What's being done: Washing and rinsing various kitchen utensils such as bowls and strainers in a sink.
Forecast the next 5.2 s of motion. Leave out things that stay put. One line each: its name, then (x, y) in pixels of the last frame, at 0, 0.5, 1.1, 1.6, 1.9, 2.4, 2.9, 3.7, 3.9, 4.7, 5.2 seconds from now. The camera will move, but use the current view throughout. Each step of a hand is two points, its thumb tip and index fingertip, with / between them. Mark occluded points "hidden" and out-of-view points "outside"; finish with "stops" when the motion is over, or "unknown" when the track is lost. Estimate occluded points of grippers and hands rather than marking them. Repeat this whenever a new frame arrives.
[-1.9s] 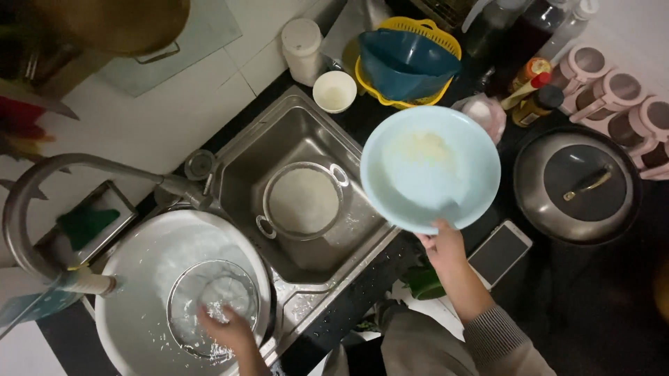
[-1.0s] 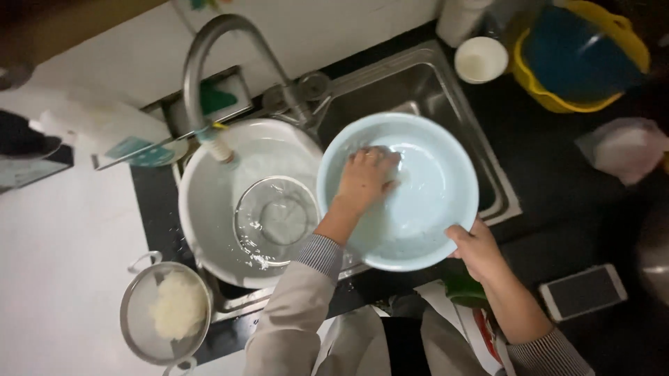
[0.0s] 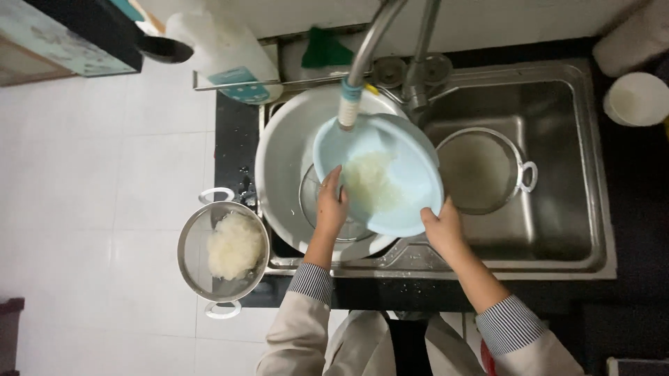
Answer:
light blue plastic basin: (378, 175) (355, 179) (335, 175) (346, 169) (347, 169) (352, 180) (386, 177) (408, 189) (386, 180) (352, 191) (353, 192)
left hand: (342, 189)/(341, 166) (351, 175)/(348, 146) (356, 188)/(354, 169) (334, 198)/(340, 183) (331, 191)/(336, 183) (310, 209)/(282, 204) (327, 209)/(309, 181) (341, 209)/(339, 197) (331, 202)/(319, 191) (299, 218)/(292, 211) (326, 154)/(330, 150)
right hand: (422, 206)/(445, 195) (401, 204)/(413, 167) (390, 203)/(385, 171) (405, 195)/(401, 161) (407, 192)/(396, 157) (409, 186)/(391, 158) (447, 188)/(441, 154) (451, 218)/(457, 214) (432, 193)/(441, 196) (415, 150)/(426, 153) (394, 204)/(396, 203)

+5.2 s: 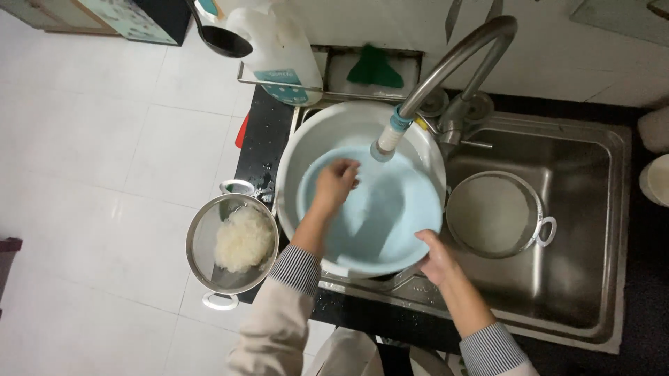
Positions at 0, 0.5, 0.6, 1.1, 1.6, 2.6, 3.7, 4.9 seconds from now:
light blue plastic basin: (370, 210) (386, 209) (377, 215) (391, 199) (412, 203) (333, 189) (335, 208) (430, 232)
round wire mesh strainer without handles: (341, 230) (341, 230) (341, 230) (341, 230) (341, 230) (341, 230) (341, 230) (355, 214)
left hand: (352, 168)/(356, 164) (353, 176)/(358, 162) (343, 186)/(353, 172) (373, 171)/(377, 162) (359, 197)/(352, 198) (290, 205)/(277, 178) (311, 172)/(308, 148) (402, 199)/(390, 180)
right hand: (409, 231)/(410, 229) (424, 218)/(428, 223) (420, 218)/(424, 223) (432, 215)/(443, 208) (465, 202)/(471, 193) (395, 189)/(385, 195) (361, 188)/(359, 188) (397, 257)/(416, 212)

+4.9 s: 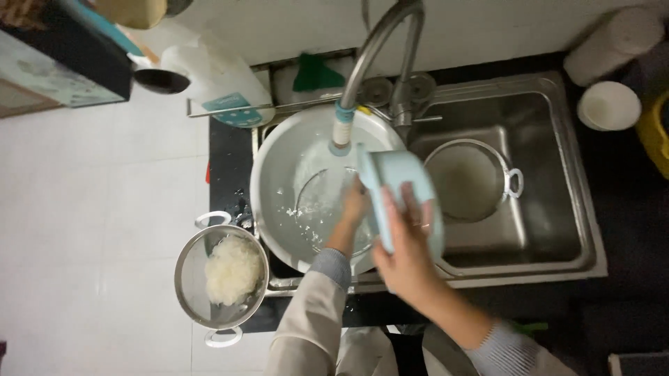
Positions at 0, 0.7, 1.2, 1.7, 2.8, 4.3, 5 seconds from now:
light blue plastic basin: (400, 206) (571, 219) (583, 236) (592, 251) stops
round wire mesh strainer without handles: (332, 211) (362, 213) (344, 214) (339, 205) (335, 189) (331, 178) (313, 177)
left hand: (376, 188)/(361, 174) (339, 194)/(328, 184) (304, 223)/(304, 224) (301, 206)/(304, 204) (341, 211)/(340, 197) (322, 208)/(319, 214) (277, 202)/(277, 201)
right hand: (380, 239)/(384, 192) (642, 279)/outside unknown

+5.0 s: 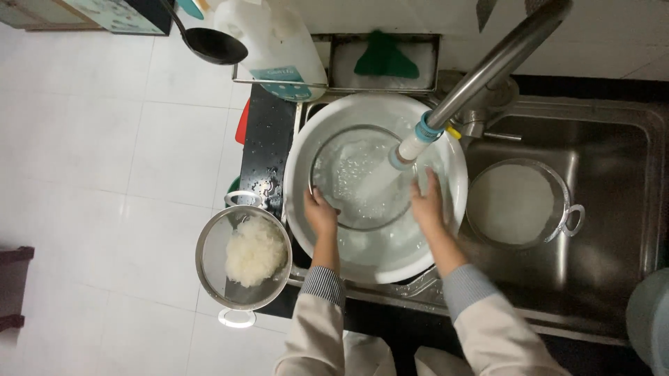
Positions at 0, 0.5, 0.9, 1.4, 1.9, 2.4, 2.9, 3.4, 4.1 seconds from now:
round wire mesh strainer without handles: (363, 178) (364, 181) (378, 193) (374, 183) (366, 182) (374, 190) (374, 191) (379, 186) (381, 187)
left hand: (314, 190)/(313, 187) (314, 188)/(308, 181) (327, 190)/(324, 177) (320, 189)/(315, 176) (319, 200)/(312, 187) (321, 194)/(317, 181) (322, 186)/(320, 174) (322, 183)/(321, 170) (327, 181)/(322, 171)
right hand: (413, 181)/(429, 169) (382, 187)/(381, 186) (397, 205)/(398, 196) (439, 216)/(435, 213) (392, 193)/(397, 171) (410, 161)/(419, 139) (408, 156)/(419, 140) (404, 155)/(418, 131) (464, 229)/(465, 224)

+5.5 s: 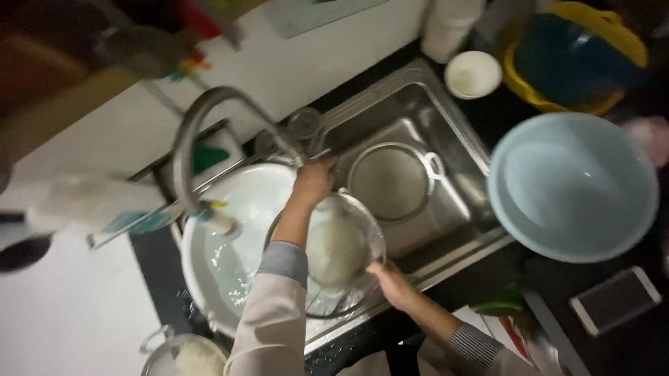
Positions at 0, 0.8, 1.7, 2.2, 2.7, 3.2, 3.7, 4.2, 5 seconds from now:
round wire mesh strainer without handles: (328, 255) (452, 194) (553, 192) stops
dark teal plastic container: (577, 60) (577, 60) (577, 60) (577, 60) (448, 168) (341, 258) (239, 281) (220, 286) (239, 283)
clump of pale shredded food: (337, 251) (463, 197) (561, 190) (561, 190) hidden hidden hidden hidden hidden
left hand: (333, 171)/(335, 166) (324, 194)/(327, 186) (301, 238)/(313, 248) (313, 245)/(284, 235) (314, 264)/(298, 249) (275, 325)/(268, 296) (221, 323)/(175, 311) (196, 324)/(158, 318) (221, 318)/(183, 324)
right hand: (368, 266)/(361, 274) (516, 225)/(508, 211) (642, 158)/outside (510, 30)/outside unknown

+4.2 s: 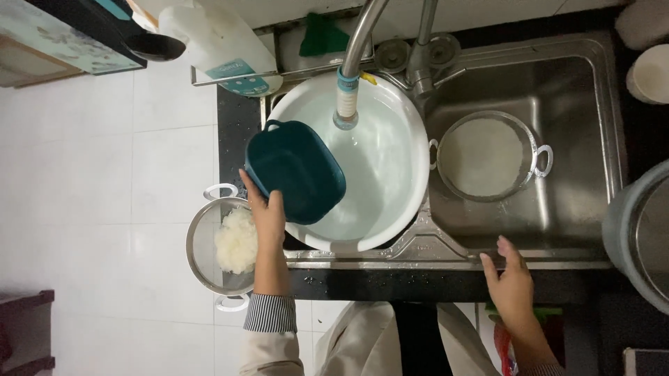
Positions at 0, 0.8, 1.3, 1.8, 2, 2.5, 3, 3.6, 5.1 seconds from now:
dark teal plastic container: (295, 171) (307, 178) (292, 200) (283, 172) (290, 168) (291, 160) (289, 170) (295, 157) (354, 172)
left hand: (274, 191)/(240, 171) (292, 198)/(253, 188) (281, 229)/(232, 209) (268, 196)/(228, 179) (273, 185)/(232, 166) (279, 175)/(241, 146) (267, 184)/(238, 157) (268, 169)/(244, 145) (325, 187)/(312, 168)
right hand: (485, 258)/(502, 238) (424, 205)/(432, 196) (376, 194)/(373, 178) (521, 232)/(523, 224) (527, 240)/(530, 233) (526, 243)/(526, 237) (527, 242)/(527, 237) (528, 242)/(526, 237) (546, 248)/(543, 240)

